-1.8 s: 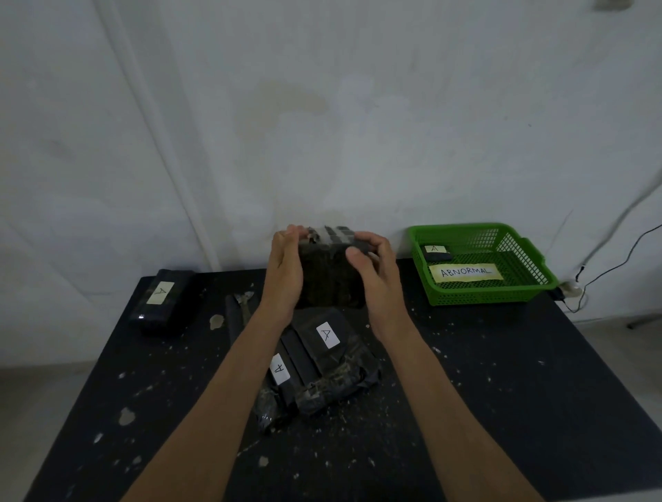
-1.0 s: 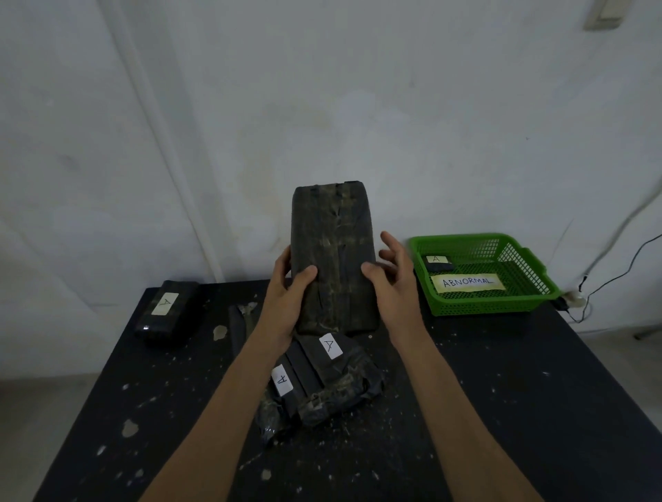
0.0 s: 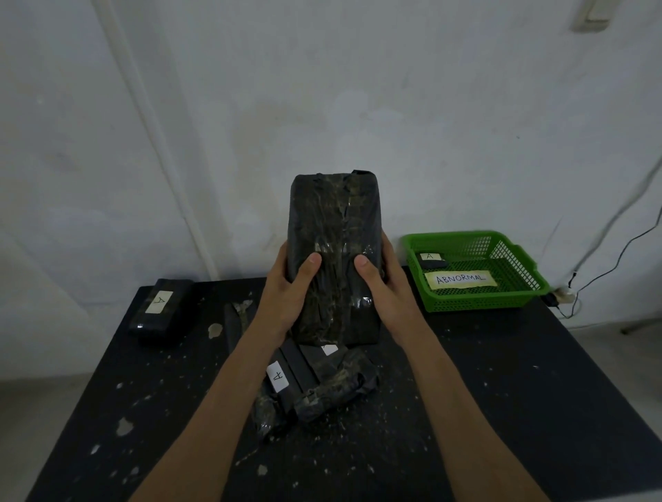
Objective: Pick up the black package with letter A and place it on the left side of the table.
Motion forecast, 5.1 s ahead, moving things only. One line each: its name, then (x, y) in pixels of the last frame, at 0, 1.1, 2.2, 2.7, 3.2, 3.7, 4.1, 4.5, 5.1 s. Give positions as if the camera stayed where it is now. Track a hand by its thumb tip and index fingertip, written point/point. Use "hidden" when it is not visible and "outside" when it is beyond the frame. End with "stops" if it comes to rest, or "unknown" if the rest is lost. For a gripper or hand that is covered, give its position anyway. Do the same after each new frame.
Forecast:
large black package labeled A: (335, 257) (338, 252) (323, 284) (315, 282) (293, 276) (297, 269) (293, 271) (235, 285) (160, 347)
left hand: (321, 252)/(308, 233) (327, 245)/(316, 222) (293, 231)/(304, 248) (288, 246)/(296, 258) (278, 260)/(278, 262) (261, 242)/(282, 256) (259, 247)/(279, 260) (171, 279)/(192, 273) (127, 354)/(129, 375)
right hand: (354, 254)/(370, 223) (344, 249)/(360, 224) (343, 236)/(338, 244) (339, 230)/(331, 248) (305, 264)/(313, 245) (319, 241)/(315, 244) (318, 241)/(308, 250) (259, 283)/(238, 302) (201, 329)/(201, 347)

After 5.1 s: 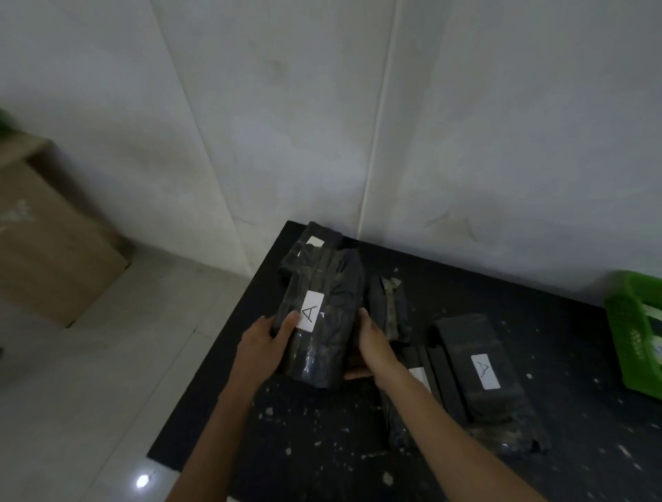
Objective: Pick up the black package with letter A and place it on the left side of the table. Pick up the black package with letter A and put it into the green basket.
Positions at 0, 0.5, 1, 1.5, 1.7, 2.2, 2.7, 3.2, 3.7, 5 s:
large black package labeled A: (322, 314) (280, 320) (271, 316) stops
small black package labeled A: (389, 307) (389, 307) (386, 304) (399, 294) (443, 288) (630, 339) outside outside outside outside
left hand: (298, 315)/(290, 332) (252, 317)/(250, 324) (348, 305)/(347, 300) (388, 300)/(375, 295) (431, 296)/(426, 281) (606, 341)/(591, 314) outside outside/(661, 284) outside outside/(649, 316)
right hand: (361, 307)/(349, 320) (290, 320)/(293, 329) (380, 310)/(405, 304) (397, 308)/(406, 307) (445, 297)/(445, 293) (634, 349)/(645, 334) outside outside outside outside

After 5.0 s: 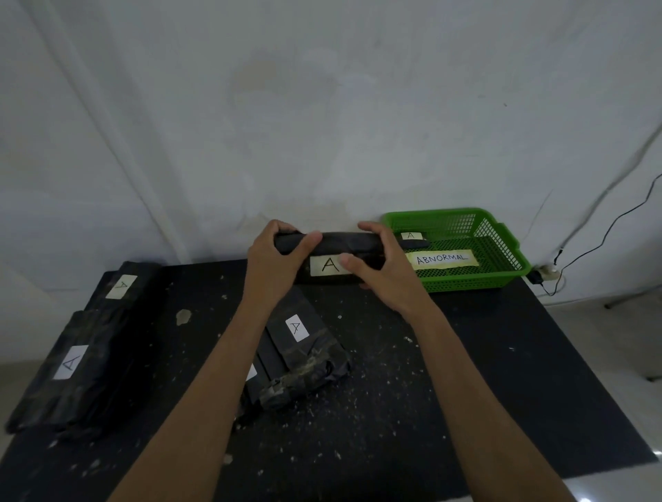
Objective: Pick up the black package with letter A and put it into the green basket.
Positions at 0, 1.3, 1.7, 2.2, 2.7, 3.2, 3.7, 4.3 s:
small black package labeled A: (331, 256) (335, 256) (342, 262) (339, 259) (344, 257) (343, 250) (337, 246) (337, 249)
left hand: (316, 233)/(299, 234) (311, 246)/(291, 205) (331, 278)/(314, 243) (328, 273)/(310, 243) (332, 228)/(337, 248) (334, 230)/(336, 240) (334, 235)/(326, 248) (316, 235)/(304, 204)
right hand: (341, 253)/(357, 226) (363, 256)/(376, 219) (355, 266)/(376, 230) (349, 264)/(378, 220) (360, 272)/(350, 249) (354, 237)/(351, 229) (346, 242)/(345, 231) (339, 257)/(342, 236)

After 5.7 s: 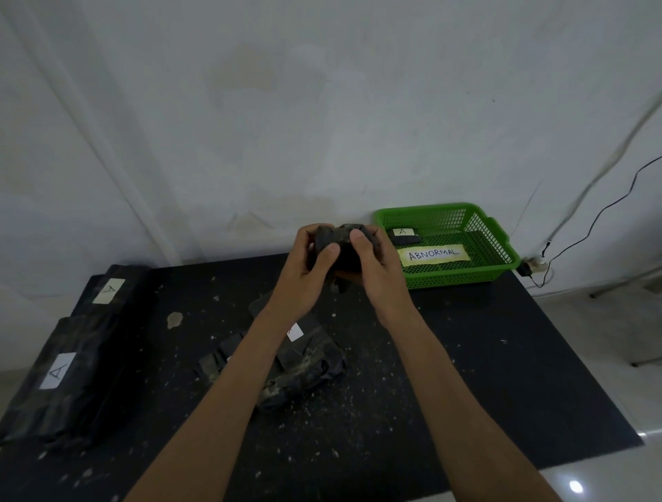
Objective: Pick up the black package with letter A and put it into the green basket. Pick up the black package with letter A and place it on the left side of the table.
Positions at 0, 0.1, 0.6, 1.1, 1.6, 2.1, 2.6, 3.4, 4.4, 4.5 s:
small black package labeled A: (342, 252) (341, 255) (385, 257) (432, 230) (426, 235) (426, 247) (407, 260) (408, 256) (426, 250) (426, 250)
flat black package labeled A: (300, 335) (300, 335) (300, 335) (300, 335) (300, 335) (300, 335) (300, 335) (300, 335) (285, 310) (291, 305)
left hand: (335, 243)/(336, 235) (332, 245)/(334, 236) (360, 228)/(377, 218) (437, 202)/(436, 203) (425, 202)/(429, 212) (405, 222)/(404, 216) (397, 247)/(381, 237) (389, 249)/(379, 246) (292, 347)/(271, 319) (297, 345)/(276, 318)
right hand: (352, 234)/(347, 237) (363, 229)/(347, 236) (413, 255)/(400, 255) (460, 231)/(460, 219) (455, 234)/(443, 235) (451, 233)/(454, 228) (429, 245)/(436, 239) (428, 237)/(439, 236) (301, 340)/(321, 330) (310, 333)/(327, 326)

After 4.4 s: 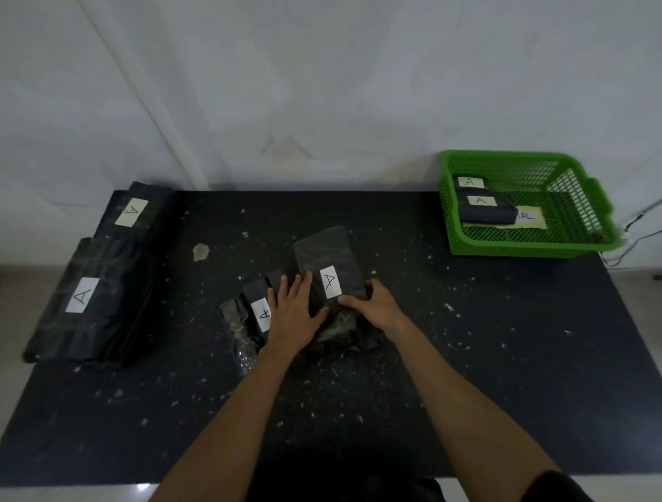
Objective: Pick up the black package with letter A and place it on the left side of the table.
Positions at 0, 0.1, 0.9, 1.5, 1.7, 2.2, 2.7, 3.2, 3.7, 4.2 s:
flat black package labeled A: (331, 279) (340, 275) (411, 214) (425, 200) (430, 200) (430, 218) (435, 221) (429, 227) (438, 218) (435, 220)
left hand: (326, 305)/(305, 269) (332, 303)/(311, 269) (412, 186)/(331, 140) (421, 186)/(351, 137) (423, 189)/(351, 127) (428, 221)/(341, 167) (429, 219)/(343, 167) (417, 213)/(339, 179) (422, 255)/(369, 171) (430, 227)/(369, 181)
right hand: (336, 299)/(358, 287) (347, 292)/(366, 285) (431, 228)/(430, 209) (444, 192)/(498, 154) (444, 203)/(526, 179) (442, 217)/(526, 180) (445, 221)/(540, 181) (442, 225)/(529, 185) (453, 230)/(509, 186) (454, 235)/(481, 214)

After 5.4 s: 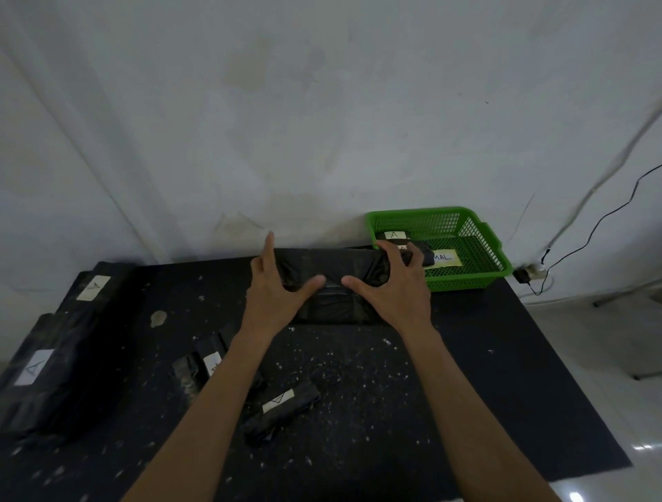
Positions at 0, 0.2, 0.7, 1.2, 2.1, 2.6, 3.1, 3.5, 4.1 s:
flat black package labeled A: (332, 285) (333, 285) (331, 288) (331, 276) (328, 269) (336, 263) (331, 282) (331, 266) (329, 265)
left hand: (322, 274)/(271, 232) (328, 286)/(281, 237) (324, 284)/(277, 244) (322, 297)/(293, 261) (320, 281)/(287, 273) (324, 268)/(281, 242) (322, 236)/(311, 238) (318, 237)/(310, 232) (304, 239)/(302, 264)
right hand: (345, 277)/(377, 241) (343, 279)/(377, 239) (342, 280)/(379, 239) (351, 284)/(366, 257) (337, 275)/(362, 260) (367, 255)/(387, 230) (348, 235)/(351, 224) (343, 236)/(349, 233) (345, 242)/(329, 258)

